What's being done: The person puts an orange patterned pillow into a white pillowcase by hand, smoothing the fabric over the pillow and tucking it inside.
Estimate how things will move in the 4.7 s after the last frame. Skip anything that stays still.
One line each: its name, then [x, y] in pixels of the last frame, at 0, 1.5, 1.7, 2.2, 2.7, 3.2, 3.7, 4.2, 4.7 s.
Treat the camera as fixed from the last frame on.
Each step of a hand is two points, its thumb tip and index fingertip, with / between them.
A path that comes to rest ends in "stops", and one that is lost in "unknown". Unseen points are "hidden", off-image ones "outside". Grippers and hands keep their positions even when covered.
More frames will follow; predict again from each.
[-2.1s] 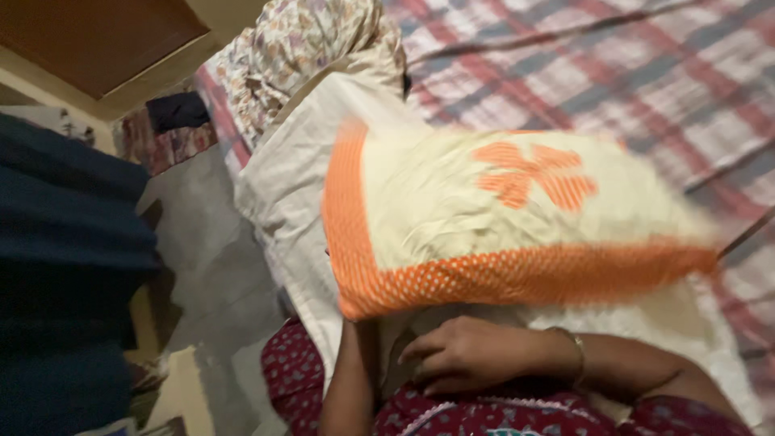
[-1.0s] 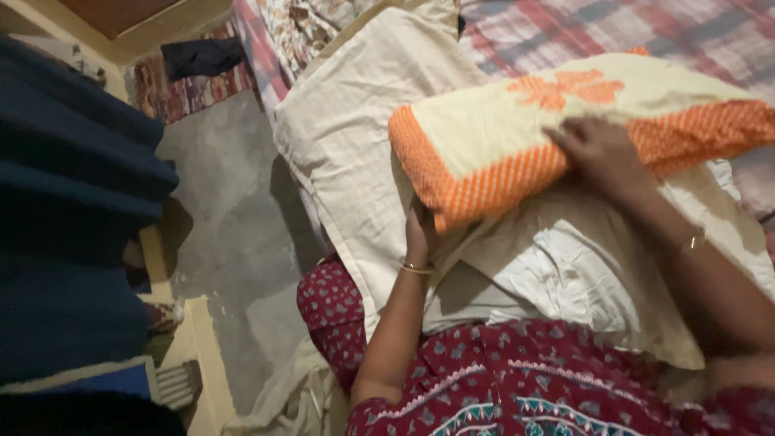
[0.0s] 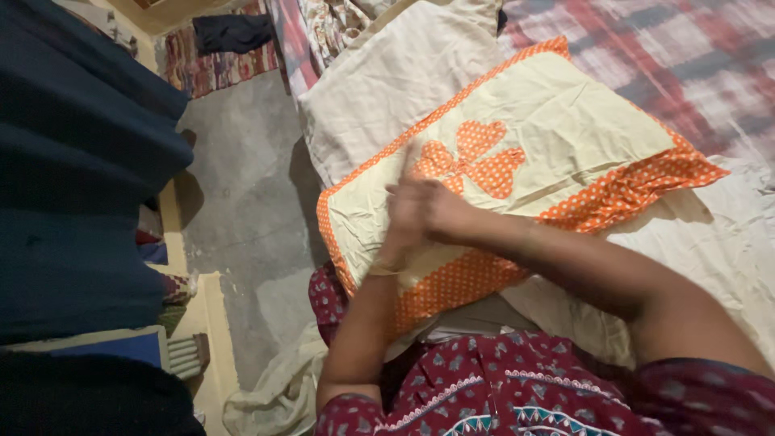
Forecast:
orange and cream patterned pillow: [496, 182] [498, 180] [486, 182] [494, 190] [500, 189] [504, 177] [495, 186] [498, 187] [479, 186]
left hand: [425, 172]/[398, 145] [447, 174]/[446, 143] [415, 161]/[391, 146] [356, 227]/[335, 211] [391, 192]/[365, 166] [430, 230]/[402, 202] [346, 236]/[328, 230] [339, 244]/[360, 232] [362, 253]/[351, 228]
right hand: [412, 219]/[397, 197] [434, 142]/[443, 120] [480, 100]/[506, 68] [577, 112]/[601, 101] [505, 169]/[520, 137] [458, 218]/[472, 170] [610, 127]/[626, 113] [628, 187]/[646, 167] [569, 212]/[549, 236]

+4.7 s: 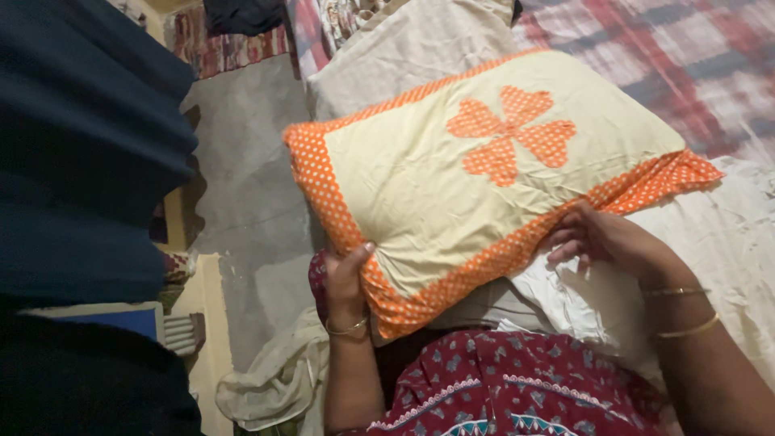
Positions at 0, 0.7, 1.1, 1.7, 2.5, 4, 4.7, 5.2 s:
orange and cream patterned pillow: [484, 182] [482, 99] [472, 109] [547, 127] [555, 130] [563, 122] stops
left hand: [365, 244]/[355, 219] [351, 209]/[354, 187] [379, 209]/[358, 175] [415, 211]/[404, 198] [437, 198]/[431, 168] [494, 201]/[493, 198] [500, 186]/[494, 186] [512, 191]/[498, 191]
right hand: [573, 211]/[551, 234] [646, 130]/[598, 132] [482, 220]/[474, 186] [664, 177]/[679, 194] [437, 190]/[435, 182] [683, 234]/[690, 205] [660, 195]/[665, 196] [563, 213]/[557, 183]

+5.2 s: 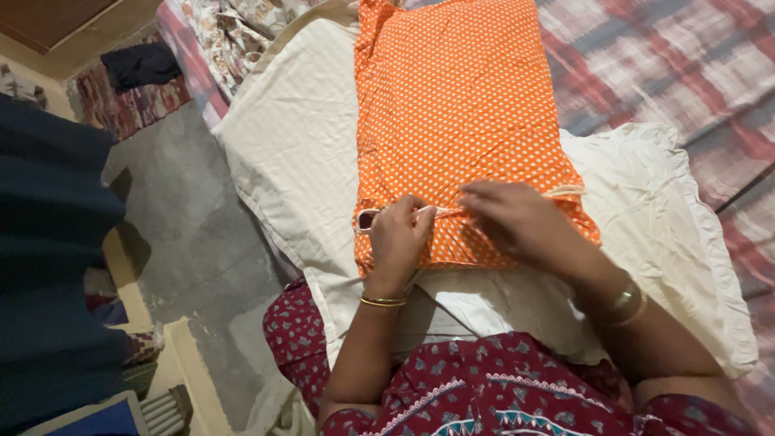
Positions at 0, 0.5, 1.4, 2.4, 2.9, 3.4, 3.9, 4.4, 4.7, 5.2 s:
orange and cream patterned pillow: [460, 133] [455, 135] [444, 117] [364, 164] [347, 159] [484, 172] [566, 239] [558, 233] stops
off-white striped pillowcase: [303, 157] [303, 157] [303, 157] [303, 157] [303, 157] [303, 157] [303, 157] [347, 170] [342, 165] [344, 155]
left hand: [435, 208]/[423, 210] [522, 273]/[513, 217] [435, 222]/[410, 197] [265, 284]/[290, 265] [303, 278]/[309, 268] [344, 259]/[347, 239] [408, 246]/[409, 236] [413, 260]/[407, 247] [379, 229]/[376, 227] [352, 218]/[347, 210]
right hand: [482, 223]/[470, 196] [479, 217]/[461, 185] [532, 147]/[539, 105] [416, 167]/[392, 143] [409, 152]/[409, 153] [534, 189]/[536, 162] [524, 143]/[530, 132] [533, 139]/[533, 131] stops

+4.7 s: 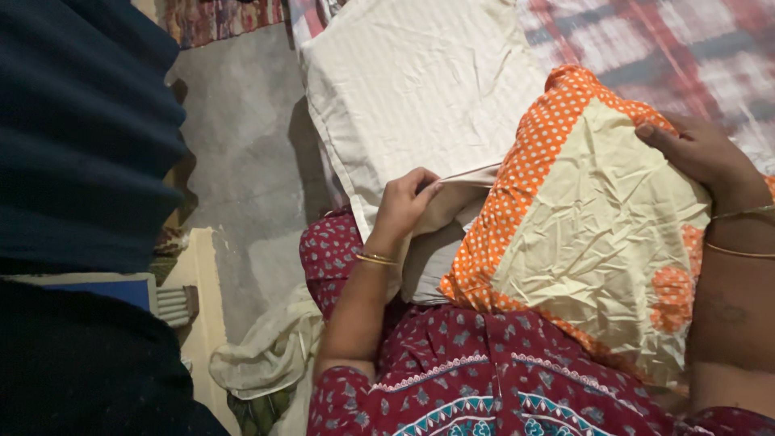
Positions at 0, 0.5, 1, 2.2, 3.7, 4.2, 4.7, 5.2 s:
orange and cream patterned pillow: [630, 242] [630, 242] [627, 245] [576, 166] [589, 178] [579, 192] [569, 155] [520, 155]
off-white striped pillowcase: [412, 115] [417, 106] [407, 122] [418, 54] [412, 48] [401, 60] [399, 73] [371, 131]
left hand: [439, 185]/[436, 183] [415, 165]/[412, 157] [468, 237]/[472, 225] [375, 165]/[376, 147] [480, 222]/[483, 216] [377, 155]/[374, 133] [472, 179]/[477, 153] [465, 210]/[455, 199]
right hand: [640, 132]/[642, 125] [643, 131]/[642, 124] [642, 132]/[641, 118] [524, 48]/[512, 41] [490, 250]/[472, 230] [724, 237]/[704, 215] [616, 222]/[598, 208] [627, 134]/[655, 89]

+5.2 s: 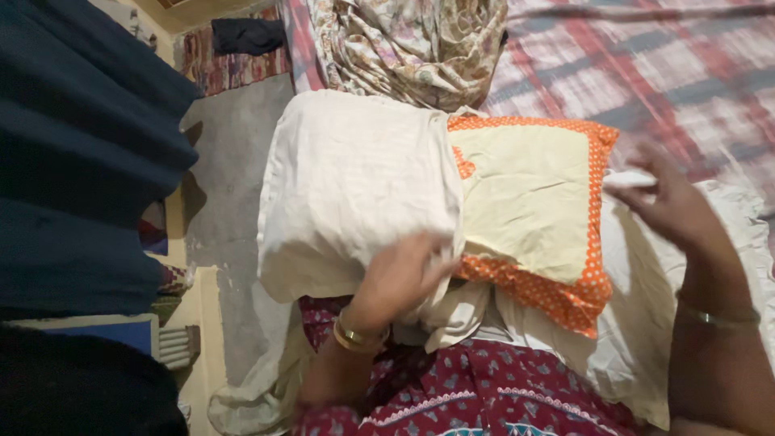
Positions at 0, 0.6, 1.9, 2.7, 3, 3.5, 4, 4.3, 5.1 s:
orange and cream patterned pillow: [509, 206] [503, 205] [503, 215] [493, 175] [493, 178] [475, 185] [491, 232] [498, 174] [464, 152]
off-white striped pillowcase: [363, 188] [345, 193] [379, 157] [370, 161] [370, 149] [370, 139] [392, 149] [393, 150] [363, 155]
left hand: [454, 264]/[445, 251] [435, 117]/[431, 117] [416, 277]/[395, 249] [453, 230]/[439, 223] [476, 98]/[466, 71] [495, 58]/[489, 60] [566, 149]/[560, 133] [518, 222]/[528, 171] [444, 191]/[429, 130]
right hand: [609, 189]/[633, 147] [566, 129]/[556, 133] [533, 227]/[515, 214] [495, 194]/[484, 175] [525, 95]/[516, 96] [493, 127]/[492, 114] [515, 121]/[520, 115] [534, 115]/[526, 117] [485, 226]/[466, 182]

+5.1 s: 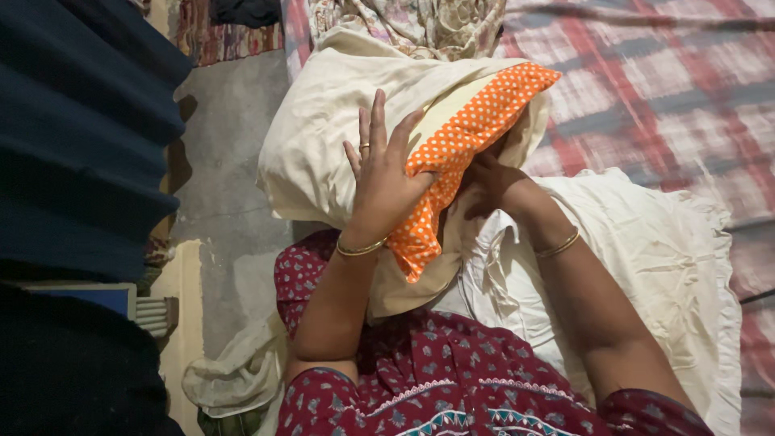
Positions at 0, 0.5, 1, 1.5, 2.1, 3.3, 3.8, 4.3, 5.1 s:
orange and cream patterned pillow: [454, 139] [456, 146] [500, 172] [497, 184] [496, 193] [359, 250] [392, 254] [405, 268] [502, 259]
off-white striped pillowcase: [351, 133] [348, 139] [370, 148] [379, 148] [387, 151] [321, 173] [348, 166] [355, 180] [463, 124]
left hand: [430, 177]/[421, 113] [445, 177]/[439, 124] [502, 236]/[504, 220] [460, 308]/[453, 269] [444, 320]/[429, 311] [315, 304]/[305, 288] [326, 344]/[318, 345] [314, 260]/[305, 246] [369, 211]/[320, 168]
right hand: [469, 217]/[455, 171] [542, 207]/[534, 197] [571, 217]/[570, 207] [552, 197]/[549, 192] [474, 320]/[461, 285] [403, 274]/[406, 264] [497, 206]/[512, 191] [424, 161]/[442, 163] [596, 119]/[594, 132]

